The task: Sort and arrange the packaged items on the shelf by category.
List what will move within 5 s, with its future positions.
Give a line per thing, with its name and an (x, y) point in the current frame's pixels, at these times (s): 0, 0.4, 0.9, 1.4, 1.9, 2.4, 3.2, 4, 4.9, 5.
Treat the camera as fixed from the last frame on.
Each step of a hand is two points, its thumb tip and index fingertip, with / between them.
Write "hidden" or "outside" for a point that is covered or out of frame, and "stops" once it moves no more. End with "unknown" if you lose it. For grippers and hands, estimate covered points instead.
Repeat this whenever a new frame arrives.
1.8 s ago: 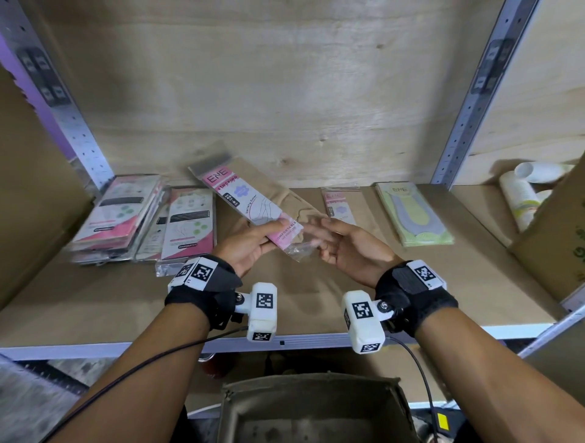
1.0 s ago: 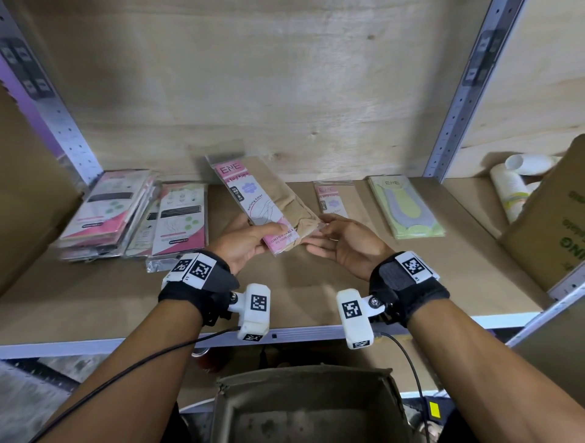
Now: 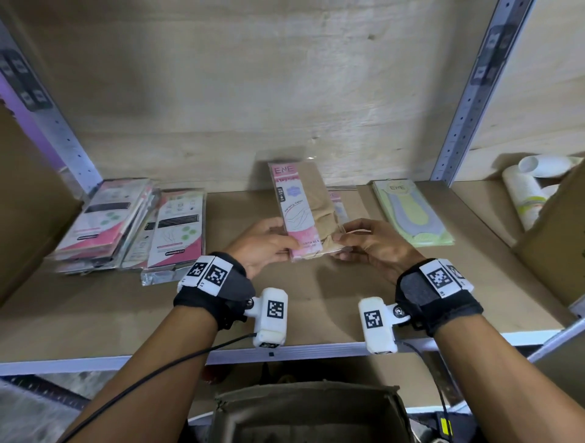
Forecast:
beige stocking packet with pink label: (305, 208) (345, 200) (352, 218) (354, 219) (342, 215) stops
black stocking packet with pink label: (177, 230) (177, 230) (177, 230) (177, 230) (177, 230) (177, 230) (200, 232) (285, 228) (284, 261) (285, 259)
left hand: (301, 246)/(304, 228) (338, 236)/(337, 222) (342, 247)/(338, 233) (343, 247)/(333, 230) (276, 210)/(271, 202) (151, 214)/(152, 209) (160, 252)/(171, 216) (273, 240)/(276, 238) (231, 202)/(230, 221) (228, 199)/(226, 223)
right hand: (332, 240)/(336, 234) (365, 230)/(376, 225) (370, 241)/(378, 230) (372, 242)/(379, 229) (343, 221)/(346, 210) (220, 237)/(227, 238) (209, 222)/(216, 212) (298, 254)/(297, 247) (319, 259)/(309, 255) (320, 256)/(314, 254)

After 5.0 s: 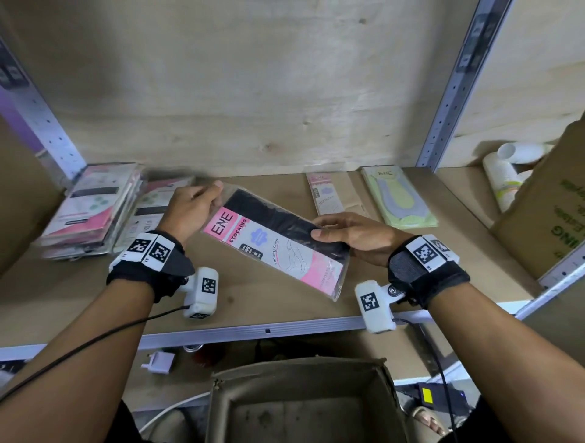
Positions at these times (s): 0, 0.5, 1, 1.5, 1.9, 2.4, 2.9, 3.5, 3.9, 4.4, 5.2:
beige stocking packet with pink label: (335, 195) (335, 195) (335, 195) (335, 195) (335, 195) (335, 195) (335, 195) (335, 195) (335, 195) (345, 204) (343, 204)
black stocking packet with pink label: (278, 241) (276, 239) (271, 226) (275, 207) (273, 203) (265, 220) (261, 219) (273, 210) (281, 204) stops
left hand: (220, 182)/(219, 207) (210, 184)/(208, 215) (209, 178)/(220, 201) (187, 177)/(221, 202) (278, 232)/(276, 226) (259, 243)/(254, 238) (259, 236)/(249, 242) (270, 229)/(265, 228) (270, 203)/(264, 194) (339, 208)/(338, 204) (339, 210)/(334, 205)
right hand: (313, 237)/(306, 236) (316, 241)/(311, 234) (316, 230)/(309, 221) (323, 214)/(318, 209) (293, 226)/(306, 214) (281, 240)/(293, 233) (275, 241)/(285, 224) (286, 233)/(293, 220) (342, 197)/(340, 190) (371, 214)/(371, 200) (361, 216)/(365, 204)

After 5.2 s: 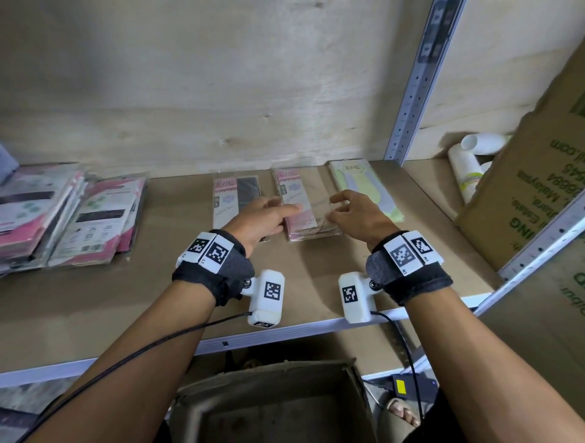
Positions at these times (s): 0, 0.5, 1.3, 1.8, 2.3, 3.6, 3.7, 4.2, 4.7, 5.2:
beige stocking packet with pink label: (306, 202) (290, 195) stops
beige stocking packet with pink label: (99, 220) (99, 220) (99, 220) (99, 220) (71, 224) (74, 184) (109, 190) (210, 207) (236, 229) (234, 235)
left hand: (301, 209)/(297, 203) (225, 200)/(224, 202) (222, 217)/(222, 218) (130, 202)/(131, 203) (22, 209)/(20, 208) (80, 150)/(108, 172) (106, 165)/(118, 175) (178, 174)/(192, 178) (180, 172)/(183, 179) (167, 163)/(170, 200)
right hand: (326, 214)/(330, 201) (288, 200)/(282, 193) (255, 235)/(252, 224) (221, 234)/(210, 235) (99, 228)/(117, 238) (168, 216)/(168, 213) (179, 227)/(179, 218) (254, 210)/(255, 203) (280, 221)/(271, 213) (282, 236)/(278, 230)

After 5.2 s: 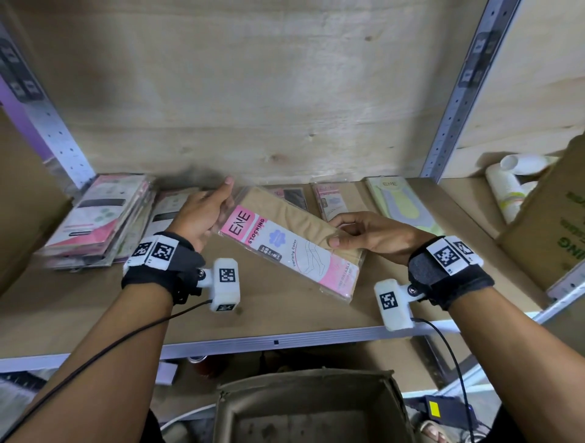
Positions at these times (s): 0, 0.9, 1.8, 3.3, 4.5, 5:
beige stocking packet with pink label: (292, 240) (338, 186) (351, 209) (340, 193) stops
black stocking packet with pink label: (165, 216) (165, 216) (165, 216) (144, 220) (252, 183) (259, 175)
left hand: (231, 175)/(231, 208) (322, 219)/(316, 213) (341, 229)/(331, 224) (106, 211)/(110, 214) (223, 223)/(237, 200) (241, 203)/(250, 185)
right hand: (331, 245)/(325, 239) (353, 202)/(354, 198) (373, 228)/(372, 216) (174, 235)/(198, 209) (284, 167)/(278, 169) (299, 174)/(294, 182)

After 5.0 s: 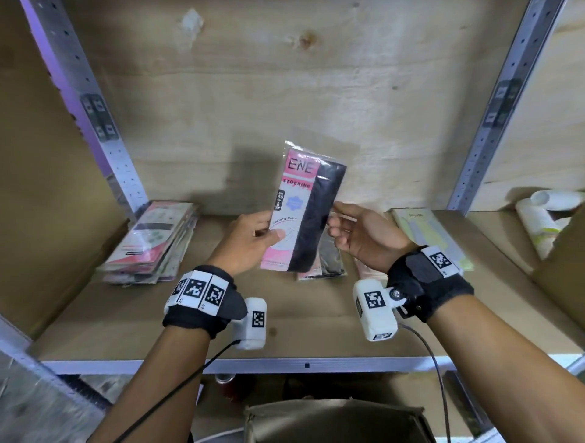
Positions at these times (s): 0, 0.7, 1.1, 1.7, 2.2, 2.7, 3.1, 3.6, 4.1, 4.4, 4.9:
black stocking packet with pink label: (303, 210) (310, 257) (315, 275) (316, 268) (322, 236) (317, 231) (317, 244) (317, 243) (318, 232) stops
left hand: (280, 231)/(288, 215) (265, 207)/(256, 212) (263, 215)/(262, 237) (264, 214)/(272, 238) (307, 252)/(301, 255) (303, 254)/(296, 246) (308, 264)/(299, 257) (306, 263)/(299, 255) (224, 237)/(225, 236) (125, 237)/(130, 230) (130, 257)/(133, 253)
right hand: (333, 207)/(328, 214) (340, 263)/(329, 254) (350, 276)/(339, 270) (357, 270)/(346, 259) (344, 249)/(346, 241) (333, 246)/(343, 233) (345, 257)/(342, 255) (342, 258)/(343, 261) (296, 251)/(293, 252) (221, 251)/(219, 254) (162, 257)/(166, 256)

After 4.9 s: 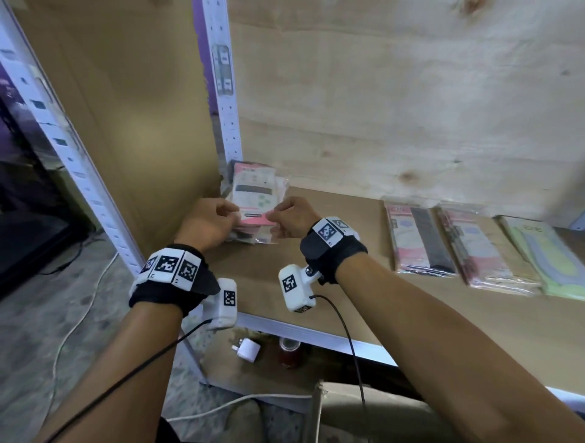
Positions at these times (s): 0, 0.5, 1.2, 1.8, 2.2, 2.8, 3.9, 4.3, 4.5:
beige stocking packet with pink label: (253, 194) (291, 213) (426, 234) (433, 274) (424, 275) (424, 263) (499, 220) (497, 234) (493, 243)
left hand: (238, 213)/(240, 210) (264, 218)/(263, 200) (410, 218)/(415, 223) (403, 201)/(396, 205) (379, 210)/(388, 213) (349, 194)/(361, 220) (485, 244)/(483, 233) (485, 255)/(476, 242) (481, 264)/(473, 252)
right hand: (267, 219)/(272, 219) (325, 208)/(316, 203) (448, 259)/(445, 257) (478, 281)/(464, 277) (472, 283)/(458, 278) (457, 274)/(451, 269) (525, 251)/(531, 232) (524, 257)/(531, 242) (524, 263)/(530, 248)

